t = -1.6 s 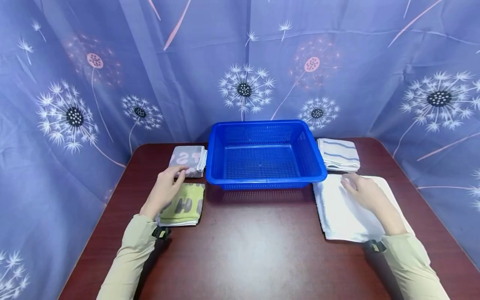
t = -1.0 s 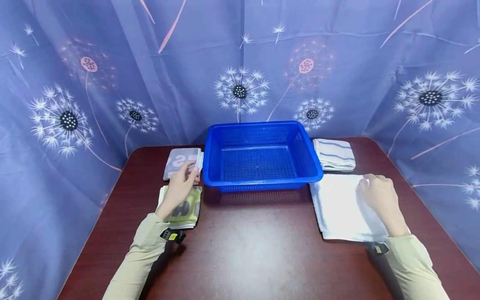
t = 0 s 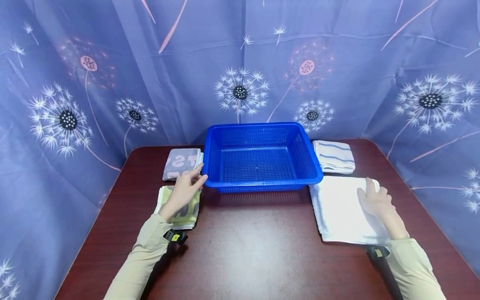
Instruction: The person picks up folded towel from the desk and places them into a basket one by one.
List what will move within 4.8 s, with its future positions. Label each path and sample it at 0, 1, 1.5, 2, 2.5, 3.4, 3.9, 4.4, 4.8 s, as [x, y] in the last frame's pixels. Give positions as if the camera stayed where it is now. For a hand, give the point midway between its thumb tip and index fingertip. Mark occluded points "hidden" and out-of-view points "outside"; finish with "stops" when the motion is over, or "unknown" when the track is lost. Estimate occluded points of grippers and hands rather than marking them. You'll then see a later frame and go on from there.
folded white towel: [355, 209] [353, 210] [350, 214] [348, 218] [346, 221] [343, 226] [340, 229] [335, 231] [331, 234]
right hand: [368, 183] [367, 185] [363, 187] [360, 190] [357, 192] [351, 197] [349, 199] [345, 201] [343, 202]

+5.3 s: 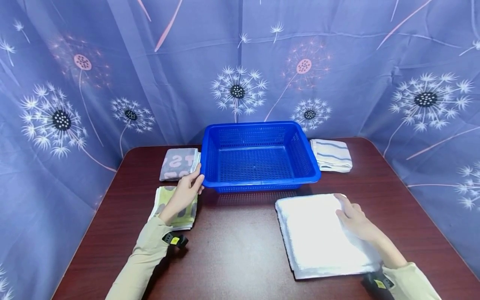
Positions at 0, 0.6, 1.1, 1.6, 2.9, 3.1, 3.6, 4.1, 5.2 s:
folded white towel: [324, 234] [317, 237] [310, 240] [302, 241] [282, 243] [280, 243] [275, 244] stops
left hand: [204, 170] [204, 170] [204, 170] [204, 169] [203, 169] [203, 169] [204, 169] [204, 169] [216, 208]
right hand: [337, 202] [331, 204] [325, 206] [318, 207] [307, 213] [305, 214] [303, 215] [302, 217] [305, 221]

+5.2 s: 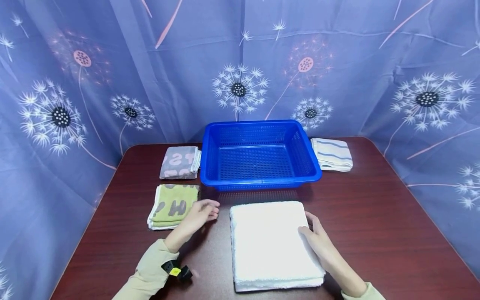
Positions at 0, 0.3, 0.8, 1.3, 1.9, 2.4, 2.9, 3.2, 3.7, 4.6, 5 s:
folded white towel: [273, 244] [274, 244] [273, 244] [273, 244] [274, 244] [272, 244] [267, 237] [266, 235] [265, 227] [260, 201] [260, 188]
left hand: [217, 206] [227, 216] [236, 224] [237, 219] [237, 208] [236, 207] [230, 200] [229, 197] [227, 189] [229, 168] [234, 161]
right hand: [305, 220] [305, 220] [303, 220] [304, 216] [305, 214] [304, 212] [300, 205] [299, 202] [299, 194] [292, 174] [290, 166]

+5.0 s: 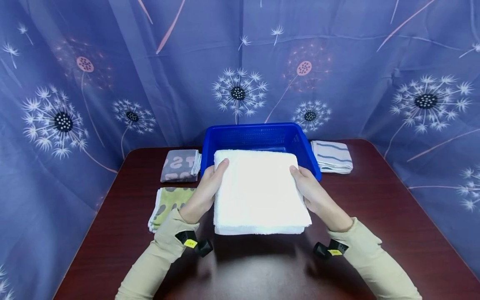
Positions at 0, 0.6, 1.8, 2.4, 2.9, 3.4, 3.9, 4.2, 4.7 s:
folded white towel: [259, 191] [259, 184] [254, 161] [254, 156] [253, 152] [253, 154] [253, 156] [252, 158] [252, 161]
left hand: [233, 163] [235, 160] [226, 140] [227, 134] [226, 131] [225, 135] [229, 143] stops
right hand: [289, 169] [286, 162] [282, 141] [280, 136] [278, 132] [280, 135] [282, 141] [281, 141] [274, 141]

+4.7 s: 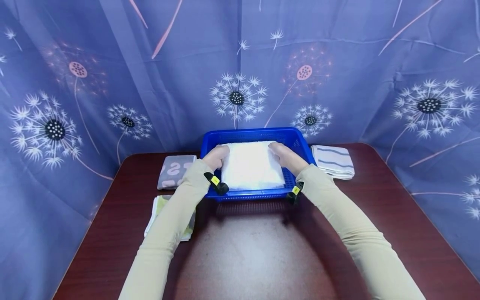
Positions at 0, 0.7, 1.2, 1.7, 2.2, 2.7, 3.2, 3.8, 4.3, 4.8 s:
left hand: [226, 149] [229, 151] [232, 151] [231, 160] [227, 171] [233, 180] [233, 189] [229, 190] stops
right hand: [274, 145] [273, 149] [275, 150] [280, 148] [277, 153] [282, 161] [288, 161] [308, 149] [321, 146] [331, 147]

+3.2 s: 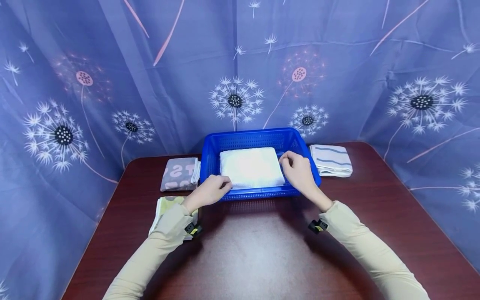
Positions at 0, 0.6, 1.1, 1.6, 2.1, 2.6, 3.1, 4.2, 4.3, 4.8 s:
right hand: [285, 159] [305, 147] [317, 144] [328, 146] [331, 152] [339, 158] [349, 162] [347, 168] [347, 169] [350, 164]

